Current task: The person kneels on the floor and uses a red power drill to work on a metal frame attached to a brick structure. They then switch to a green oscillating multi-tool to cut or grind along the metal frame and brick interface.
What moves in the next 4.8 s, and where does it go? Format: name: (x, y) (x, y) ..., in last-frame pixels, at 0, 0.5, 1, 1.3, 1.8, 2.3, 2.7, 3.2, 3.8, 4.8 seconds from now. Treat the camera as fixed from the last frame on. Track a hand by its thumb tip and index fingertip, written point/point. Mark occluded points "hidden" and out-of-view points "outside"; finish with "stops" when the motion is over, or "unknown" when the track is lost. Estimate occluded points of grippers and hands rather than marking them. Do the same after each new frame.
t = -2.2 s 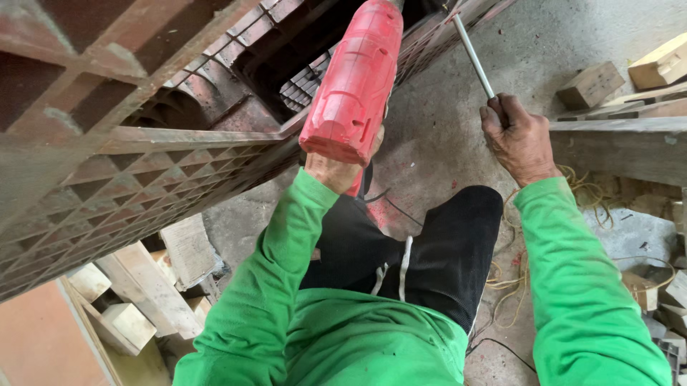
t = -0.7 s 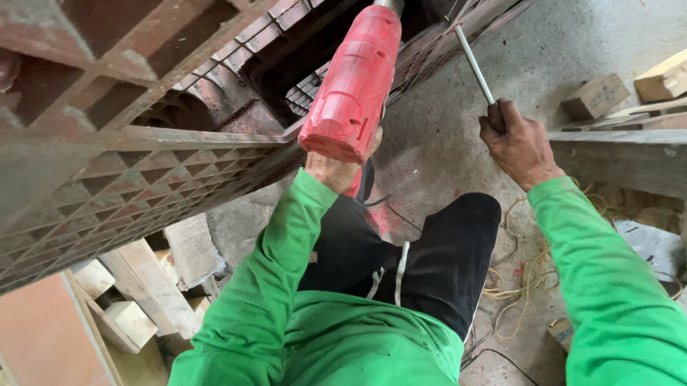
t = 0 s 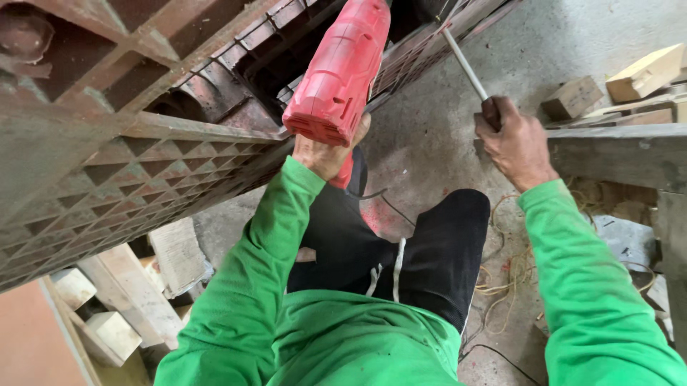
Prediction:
red heat gun: (338, 75) (335, 71) (338, 73) (346, 65) (343, 64) (335, 61) (337, 60) (343, 49) (343, 53) (336, 55)
metal rod tool with dark handle: (477, 84) (475, 79) (477, 79) (473, 77) (472, 77) (470, 75) (473, 76) (470, 64) (465, 66) (464, 68)
left hand: (371, 120)/(359, 100) (369, 117)/(359, 99) (369, 119)/(355, 101) (377, 111)/(365, 89) (373, 111)/(363, 91) (366, 110)/(358, 96) (367, 111)/(355, 86) (362, 97)/(361, 84) (362, 96)/(358, 82) (362, 103)/(353, 77)
right hand: (483, 113)/(491, 107) (480, 109)/(491, 100) (483, 107)/(493, 97) (471, 116)/(478, 109) (475, 107)/(483, 97) (477, 105)/(483, 95) (478, 103)/(483, 95) (475, 98)/(481, 86) (472, 112)/(478, 97) (467, 106)/(476, 91)

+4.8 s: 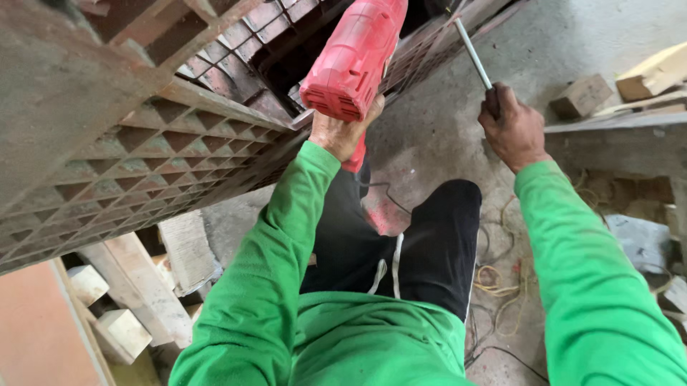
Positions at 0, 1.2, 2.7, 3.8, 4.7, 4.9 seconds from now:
left hand: (380, 105)/(371, 80) (386, 107)/(379, 79) (383, 107)/(374, 89) (387, 104)/(375, 81) (382, 104)/(373, 85) (381, 107)/(374, 94)
right hand: (483, 106)/(493, 91) (486, 102)/(494, 93) (507, 104)/(512, 86) (487, 109)/(495, 104) (490, 115)/(498, 106) (489, 118)/(496, 108)

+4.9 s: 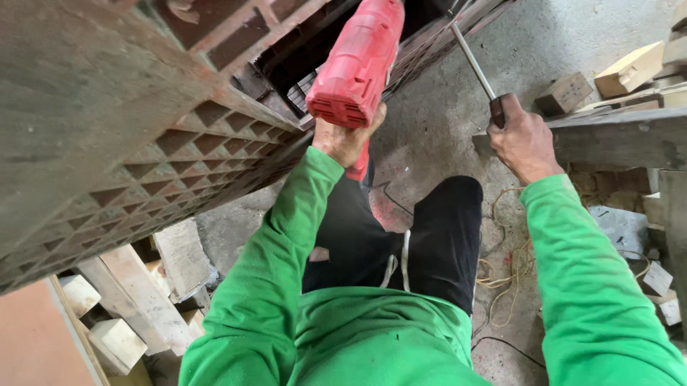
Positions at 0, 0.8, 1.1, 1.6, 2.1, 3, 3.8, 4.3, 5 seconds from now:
red heat gun: (357, 62) (362, 65) (369, 63) (386, 127) (415, 147) (423, 202) (441, 159) (221, 149) (222, 45)
metal rod tool with dark handle: (481, 77) (466, 100) (451, 153) (635, 207) (660, 227) hidden (649, 211) hidden hidden
yellow-handled long-nose pliers: hidden hidden hidden hidden hidden (503, 320) (545, 284) (343, 161) outside
left hand: (387, 109)/(379, 96) (385, 114)/(379, 92) (386, 115)/(383, 98) (406, 185)/(406, 176) (425, 210)/(422, 202) (412, 238)/(407, 229) (428, 177)/(428, 164) (229, 184)/(243, 165) (236, 108)/(229, 88)
right hand: (493, 120)/(500, 110) (466, 164)/(474, 156) (425, 210)/(428, 210) (537, 240)/(583, 232) (629, 279)/(655, 254) (497, 322)/(502, 328) (534, 301)/(529, 279) (341, 206)/(339, 189) (314, 50)/(295, 14)

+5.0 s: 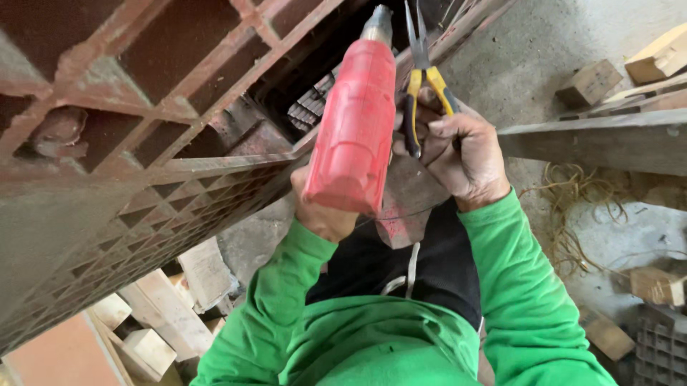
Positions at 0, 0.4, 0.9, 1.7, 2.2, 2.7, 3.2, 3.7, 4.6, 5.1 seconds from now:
red heat gun: (354, 123) (352, 118) (351, 133) (348, 131) (344, 124) (347, 120) (351, 113) (344, 115) (340, 120) (346, 96)
yellow-handled long-nose pliers: (423, 71) (430, 33) (438, 21) (427, 35) (429, 44) (436, 40) (433, 34) (434, 39) (435, 63) (433, 146)
left hand: (367, 173)/(359, 156) (326, 143)/(349, 124) (369, 170)/(362, 150) (368, 152)/(368, 132) (373, 148)/(366, 128) (373, 144)/(369, 124) (380, 149)/(374, 131) (375, 144)/(363, 123) (372, 145)/(365, 126) (379, 135)/(373, 132)
right hand: (440, 125)/(419, 95) (457, 74)/(426, 49) (473, 30)/(439, 28) (447, 54)/(430, 61) (438, 70)/(432, 68) (453, 72)/(443, 65) (478, 63)/(455, 66) (482, 46)/(473, 78) (475, 81)/(477, 104) (465, 171)/(435, 155)

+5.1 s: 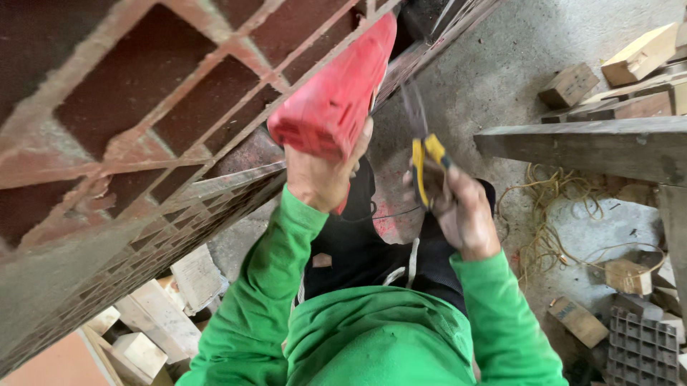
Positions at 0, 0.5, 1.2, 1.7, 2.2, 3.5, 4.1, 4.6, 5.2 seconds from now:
red heat gun: (335, 91) (339, 61) (337, 136) (336, 127) (344, 111) (330, 98) (331, 101) (332, 102) (426, 91)
yellow-handled long-nose pliers: (424, 144) (420, 207) (407, 213) (408, 215) (408, 212) (407, 211) (406, 211) (405, 210) (644, 327)
left hand: (368, 133)/(363, 130) (374, 70)/(366, 75) (369, 70)/(354, 78) (365, 66)/(359, 80) (379, 95)/(372, 103) (367, 124)/(367, 118) (370, 124)/(367, 120) (370, 125)/(369, 120) (416, 126)/(409, 125)
right hand: (456, 171)/(425, 153) (444, 228)/(421, 218) (430, 233)/(409, 226) (430, 236)/(410, 225) (429, 234)/(410, 224) (427, 232)/(409, 223) (427, 232)/(409, 223) (426, 232)/(409, 224) (623, 362)/(619, 349)

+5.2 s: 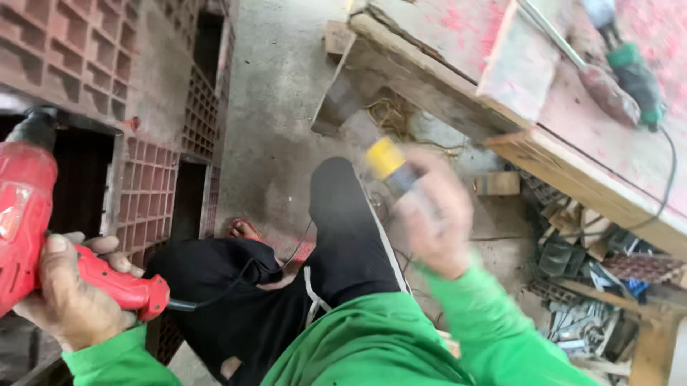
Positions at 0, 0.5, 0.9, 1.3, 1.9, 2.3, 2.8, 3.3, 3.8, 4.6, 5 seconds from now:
red heat gun: (24, 220) (54, 315) outside outside (21, 312) outside outside outside outside outside outside
yellow-handled long-nose pliers: (381, 155) (674, 60) hidden hidden hidden hidden hidden hidden hidden hidden hidden
left hand: (61, 247)/(72, 244) (180, 177)/(182, 177) (57, 255)/(87, 241) (40, 309)/(62, 290) (48, 300)/(66, 280) (44, 303)/(67, 280) (45, 291)/(66, 273) (45, 288)/(64, 271) (28, 294)/(35, 280) (43, 290)/(53, 274) (15, 299)/(31, 282)
right hand: (398, 196)/(397, 186) (622, 93)/(617, 100) unknown

